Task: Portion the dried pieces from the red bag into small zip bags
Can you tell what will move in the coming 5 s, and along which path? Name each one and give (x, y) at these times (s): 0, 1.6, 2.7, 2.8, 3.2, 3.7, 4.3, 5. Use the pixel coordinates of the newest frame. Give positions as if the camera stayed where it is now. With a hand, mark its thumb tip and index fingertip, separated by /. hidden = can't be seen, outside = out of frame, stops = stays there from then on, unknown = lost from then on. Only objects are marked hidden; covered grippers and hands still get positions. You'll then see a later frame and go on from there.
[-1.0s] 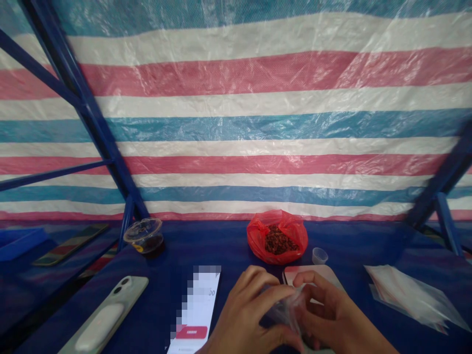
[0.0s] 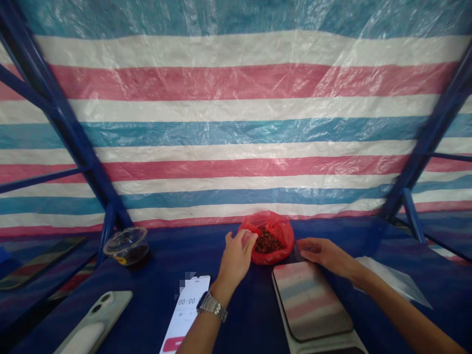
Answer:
small clear zip bag: (249, 239) (243, 254) (254, 253) (254, 254) (262, 257) (256, 261) (244, 259) (244, 258)
tiny clear plastic scoop cup: (301, 252) hidden (261, 245) (261, 246) (267, 248) (262, 254) (262, 237) (264, 248)
left hand: (256, 235)/(256, 238) (245, 232)/(251, 238) (262, 254)/(260, 236) (261, 254)/(260, 238) (269, 261)/(265, 236) (269, 263)/(267, 243) (251, 249)/(252, 250) (252, 244)/(254, 252)
right hand: (297, 250)/(294, 245) (271, 240)/(261, 238) (266, 252)/(254, 239) (267, 253)/(254, 242) (276, 256)/(257, 257) (281, 255)/(249, 251) (274, 238)/(264, 240) (272, 245)/(262, 247)

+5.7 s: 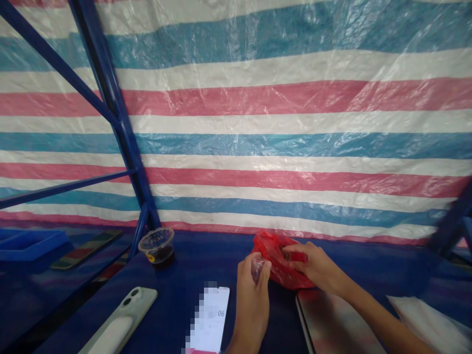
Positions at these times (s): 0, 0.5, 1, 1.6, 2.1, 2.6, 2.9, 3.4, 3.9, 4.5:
small clear zip bag: (257, 267) (269, 264) (273, 271) (286, 289) (279, 287) (271, 277) (276, 277) (278, 280) (272, 285) (265, 284)
tiny clear plastic scoop cup: (287, 255) (286, 247) (281, 261) (291, 267) (286, 266) (286, 253) (282, 266) (283, 271) (286, 265) (282, 262)
left hand: (267, 257)/(262, 254) (278, 265)/(264, 246) (281, 276)/(275, 251) (294, 289)/(292, 279) (292, 282)/(292, 280) (283, 271)/(277, 261) (280, 279)/(269, 258) (286, 285)/(278, 256) (282, 280)/(274, 265) (272, 263)/(270, 264)
right hand: (293, 262)/(280, 254) (289, 252)/(281, 242) (290, 263)/(266, 262) (300, 270)/(288, 271) (295, 272)/(282, 268) (290, 257)/(281, 252) (289, 268)/(279, 264) (290, 272)/(274, 278) (301, 268)/(284, 264) (287, 270)/(276, 267)

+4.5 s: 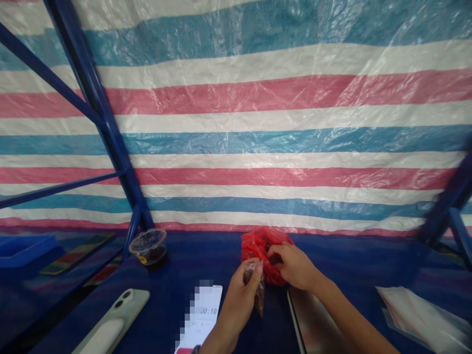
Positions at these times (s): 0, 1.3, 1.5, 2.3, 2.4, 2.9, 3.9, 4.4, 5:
small clear zip bag: (256, 281) (261, 273) (257, 269) (223, 258) (222, 257) (221, 257) (239, 259) (277, 281) (274, 277)
tiny clear plastic scoop cup: (274, 259) (273, 257) (280, 242) hidden hidden hidden hidden hidden hidden
left hand: (262, 260)/(262, 261) (272, 276)/(267, 253) (265, 273)/(260, 250) (228, 248)/(223, 234) (228, 249)/(222, 234) (227, 250)/(223, 235) (246, 257)/(240, 237) (283, 286)/(275, 254) (277, 283)/(270, 253)
right hand: (279, 266)/(268, 264) (278, 258)/(267, 257) (281, 245)/(274, 239) (296, 337)/(280, 336) (297, 334)/(280, 335) (243, 303)/(226, 300) (258, 242)/(252, 248) (340, 321)/(338, 331) outside/(359, 330)

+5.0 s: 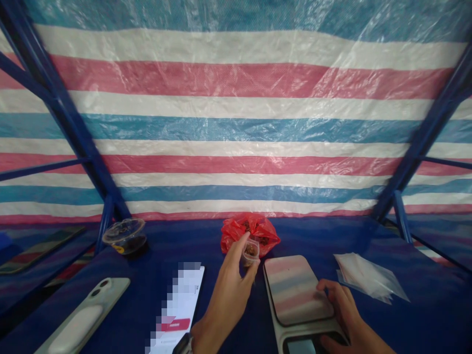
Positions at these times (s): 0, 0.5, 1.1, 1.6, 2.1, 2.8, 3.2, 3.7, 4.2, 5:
small clear zip bag: (251, 255) (254, 260) (250, 259) (251, 258) (273, 268) (299, 280) (298, 285) (293, 286) (293, 286) (270, 237)
left hand: (253, 259)/(248, 235) (258, 265)/(255, 239) (253, 263)/(249, 237) (253, 262)/(249, 236) (278, 277)/(267, 240) (304, 291)/(306, 260) (316, 305)/(300, 255) (242, 260)/(251, 253) (251, 271)/(264, 269) (269, 238)/(274, 224)
right hand: (330, 337)/(318, 290) (332, 335)/(326, 288) (330, 334)/(325, 288) (330, 335)/(321, 285) (331, 292)/(325, 291) (336, 285)/(331, 287) (339, 286)/(333, 286) (353, 281)/(350, 282) (327, 288)/(321, 281) (270, 236)/(268, 223)

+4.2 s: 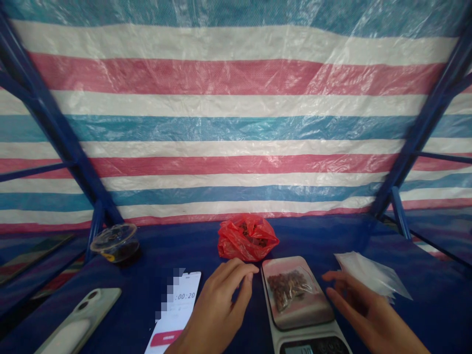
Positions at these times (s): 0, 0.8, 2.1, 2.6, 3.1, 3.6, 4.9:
small clear zip bag: (293, 288) (267, 237) (253, 227) (254, 228) (259, 225) (287, 281) (295, 293)
left hand: (248, 274)/(262, 271) (267, 239)/(271, 224) (234, 262)/(236, 255) (234, 263)/(235, 255) (234, 260)/(236, 251) (243, 262)/(250, 249) (225, 263)/(239, 282)
right hand: (327, 288)/(321, 281) (268, 237)/(265, 223) (255, 228)/(252, 229) (258, 227)/(255, 226) (253, 225)/(250, 224) (294, 283)/(290, 268) (356, 251)/(356, 256)

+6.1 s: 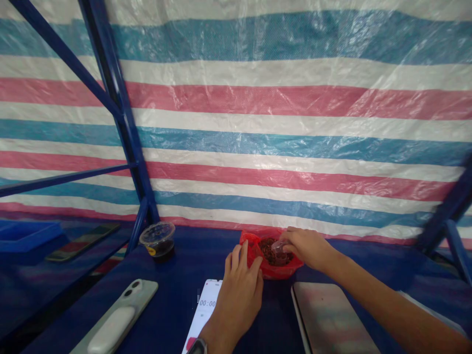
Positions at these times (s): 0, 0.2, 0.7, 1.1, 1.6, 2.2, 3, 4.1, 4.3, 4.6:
small clear zip bag: (282, 246) (282, 240) (305, 250) (338, 308) (344, 321) (344, 321) (340, 325) (323, 307) (326, 313) (330, 316)
left hand: (255, 268)/(262, 258) (254, 268)/(261, 259) (258, 268)/(267, 258) (276, 276)/(287, 268) (268, 272)/(283, 263) (264, 266)/(277, 268) (265, 269)/(279, 270) (312, 276)/(323, 290) (315, 278)/(323, 294) (328, 288)/(330, 300)
right hand: (287, 242)/(282, 242) (285, 239)/(281, 240) (300, 246)/(295, 246) (342, 307)/(335, 295) (392, 297)/(377, 281) (417, 299)/(408, 294) (348, 342)/(334, 324) (336, 295)/(327, 297) (338, 296)/(328, 303) (338, 299)/(328, 305)

